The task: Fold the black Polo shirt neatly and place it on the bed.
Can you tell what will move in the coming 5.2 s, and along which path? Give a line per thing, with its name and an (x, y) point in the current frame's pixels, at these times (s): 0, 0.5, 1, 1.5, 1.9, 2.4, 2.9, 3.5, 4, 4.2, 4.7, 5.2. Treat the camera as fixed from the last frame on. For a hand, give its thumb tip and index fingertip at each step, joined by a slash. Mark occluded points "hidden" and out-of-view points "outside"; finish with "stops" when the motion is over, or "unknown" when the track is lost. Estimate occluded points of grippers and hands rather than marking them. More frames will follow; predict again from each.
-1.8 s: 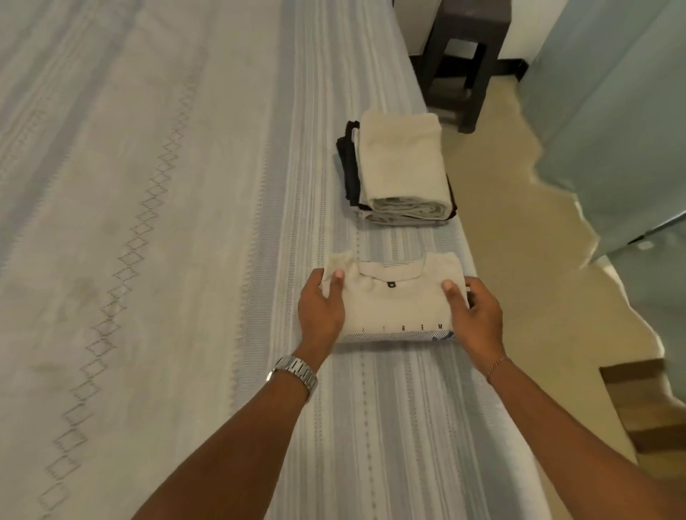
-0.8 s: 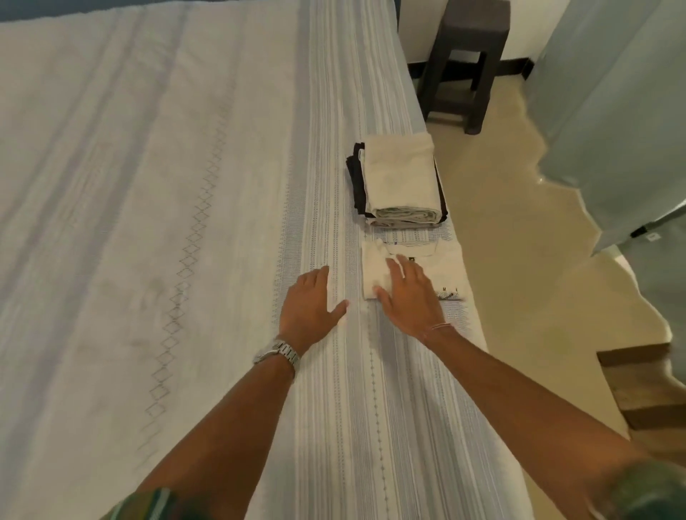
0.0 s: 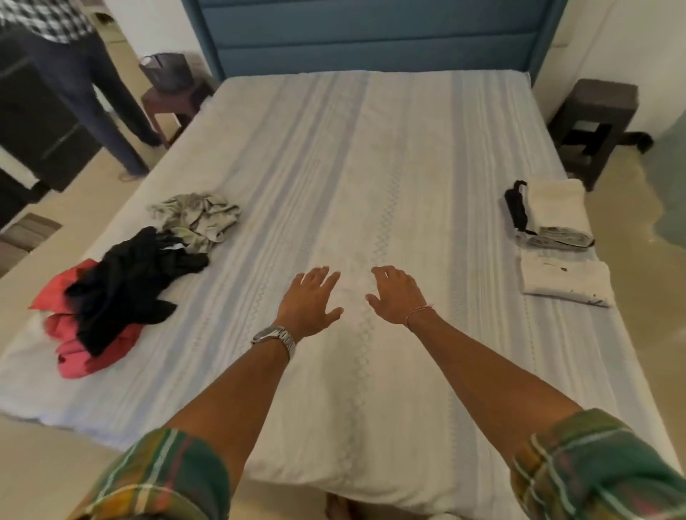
black polo shirt: (123, 287) (123, 287) (123, 287) (123, 287) (123, 279) (128, 272) (203, 232) (306, 201) (375, 166) (388, 165) (434, 211) (501, 240)
left hand: (343, 307)/(336, 268) (244, 299)/(232, 269) (145, 309)/(139, 291) (113, 332)/(110, 339) (94, 313)/(97, 308) (118, 248)/(96, 238) (113, 124)/(111, 136) (198, 55)/(197, 34) outside/(279, 0) outside (348, 14)/outside outside
right hand: (368, 295)/(376, 270) (270, 283)/(279, 259) (185, 290)/(196, 272) (136, 314)/(140, 302) (131, 314)/(128, 292) (135, 242)/(126, 238) (174, 146)/(179, 142) (381, 27)/(372, 45) outside outside (629, 11)/outside outside

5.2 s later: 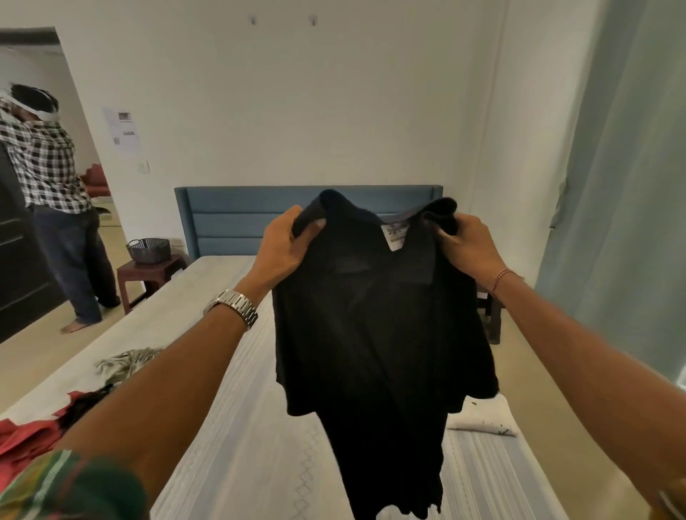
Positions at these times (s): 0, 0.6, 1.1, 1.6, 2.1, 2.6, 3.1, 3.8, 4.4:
black polo shirt: (381, 354) (351, 360) (343, 354) (352, 358) (364, 348) (349, 355) (352, 366) (343, 403) (338, 467)
left hand: (321, 220)/(314, 231) (302, 235)/(298, 217) (281, 225)/(289, 228) (291, 223)/(274, 238) (282, 215)/(284, 232) (284, 242)/(263, 233) (277, 240)/(243, 246) (302, 294)/(266, 306) (331, 432)/(329, 426)
right hand: (424, 222)/(430, 231) (451, 219)/(456, 219) (442, 241)/(435, 237) (432, 207)/(450, 238) (453, 203)/(469, 227) (433, 271)/(455, 245) (435, 246)/(459, 255) (381, 291)/(411, 303) (361, 430)/(363, 430)

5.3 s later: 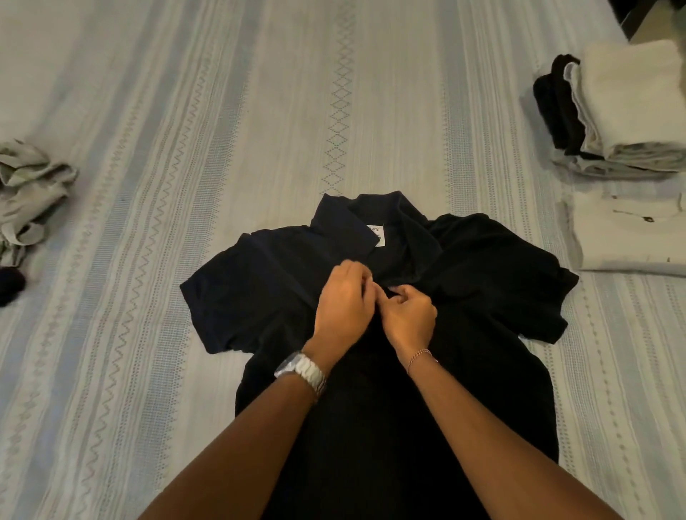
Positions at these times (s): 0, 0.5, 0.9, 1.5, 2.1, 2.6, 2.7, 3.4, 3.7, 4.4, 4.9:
left hand: (368, 281)/(366, 285) (368, 281)/(366, 285) (371, 277)/(367, 288) (368, 284)/(369, 286) (367, 287)/(371, 287) (380, 289)/(376, 292) (377, 285)/(375, 295) (365, 282)/(371, 292) (366, 287)/(371, 294) stops
right hand: (375, 282)/(384, 288) (383, 280)/(385, 284) (389, 288)/(385, 297) (383, 288)/(378, 297) (376, 291)/(375, 296) (375, 290)/(374, 297) (373, 289)/(373, 297) (373, 294)/(374, 286) (374, 293)/(375, 286) (380, 291)/(377, 289) (379, 289)/(377, 291)

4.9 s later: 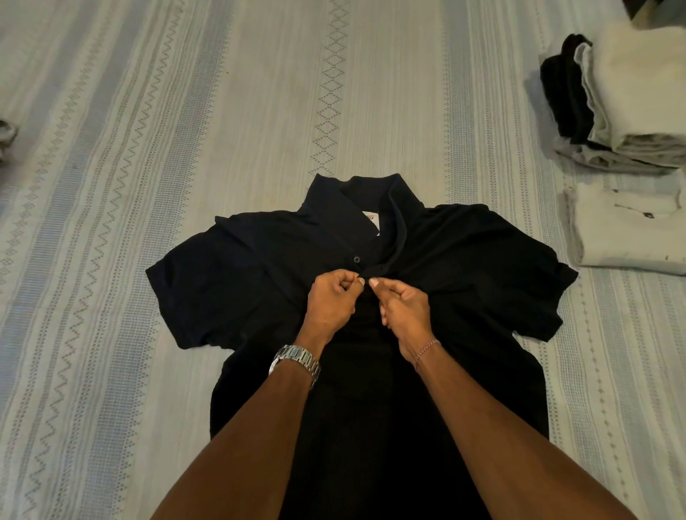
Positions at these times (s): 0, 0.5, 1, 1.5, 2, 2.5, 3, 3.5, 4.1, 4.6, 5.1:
black polo shirt: (368, 374) (367, 373) (368, 372) (368, 370) (369, 361) stops
left hand: (360, 279)/(361, 282) (362, 280)/(358, 283) (356, 259)/(361, 238) (357, 252)/(354, 238) (364, 246)/(366, 234) (361, 238)/(361, 237) (357, 243)/(359, 242) (360, 250)/(361, 244) (361, 252)/(362, 243) (360, 248)/(363, 243) (360, 243)/(364, 239)
right hand: (371, 280)/(369, 282) (372, 281)/(369, 283) (394, 268)/(389, 247) (382, 263)/(391, 254) (380, 258)/(381, 251) (372, 241)/(377, 236) (370, 244)/(374, 233) (385, 256)/(384, 248) (370, 249)/(374, 240) (366, 246)/(369, 235) (371, 242)/(370, 239)

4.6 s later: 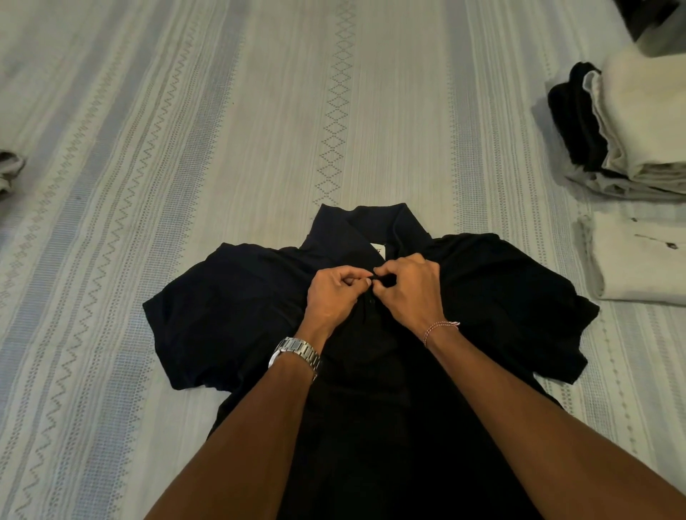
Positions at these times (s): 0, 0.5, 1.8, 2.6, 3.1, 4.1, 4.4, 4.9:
left hand: (367, 280)/(369, 274) (367, 274)/(370, 271) (374, 285)/(367, 271) (375, 271)/(368, 272) (374, 273)/(371, 273) (376, 280)/(352, 275) (375, 287)/(354, 281) (375, 289)/(355, 283)
right hand: (373, 278)/(376, 266) (378, 273)/(377, 270) (379, 266)/(375, 267) (380, 273)/(375, 269) (380, 276)/(375, 271) (383, 269)/(376, 271) (384, 273)/(379, 279) (377, 275)/(374, 273)

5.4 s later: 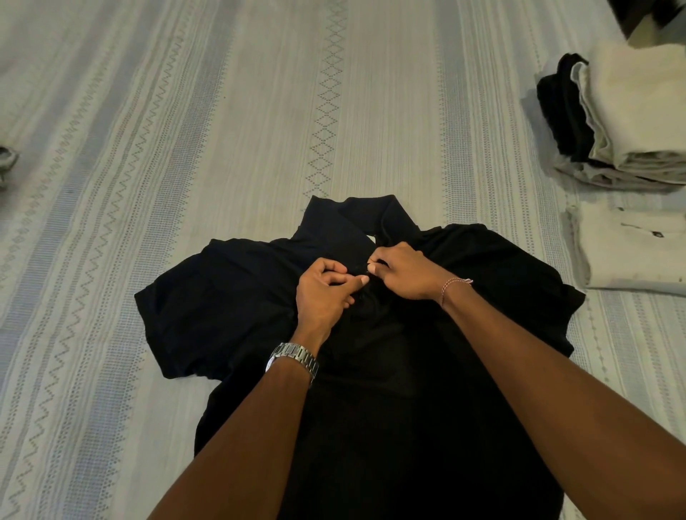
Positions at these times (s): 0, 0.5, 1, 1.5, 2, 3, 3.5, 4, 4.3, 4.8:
black polo shirt: (367, 389) (365, 387) (368, 378) (368, 374) (366, 383) (370, 392) (366, 394) (367, 399) (365, 395) (367, 393)
left hand: (366, 278)/(345, 274) (360, 277)/(343, 272) (353, 243)/(338, 254) (327, 229)/(331, 243) (307, 241)/(293, 234) (291, 238)/(310, 247) (300, 251)/(316, 254) (291, 238)/(308, 244) (324, 271)/(307, 258) (310, 253)/(290, 255)
right hand: (372, 264)/(368, 269) (367, 268)/(365, 265) (383, 244)/(419, 241) (409, 249)/(404, 260) (416, 266)/(442, 241) (438, 231)/(421, 242) (428, 271)/(412, 279) (455, 246)/(418, 248) (404, 276)/(421, 260) (414, 249)/(422, 254)

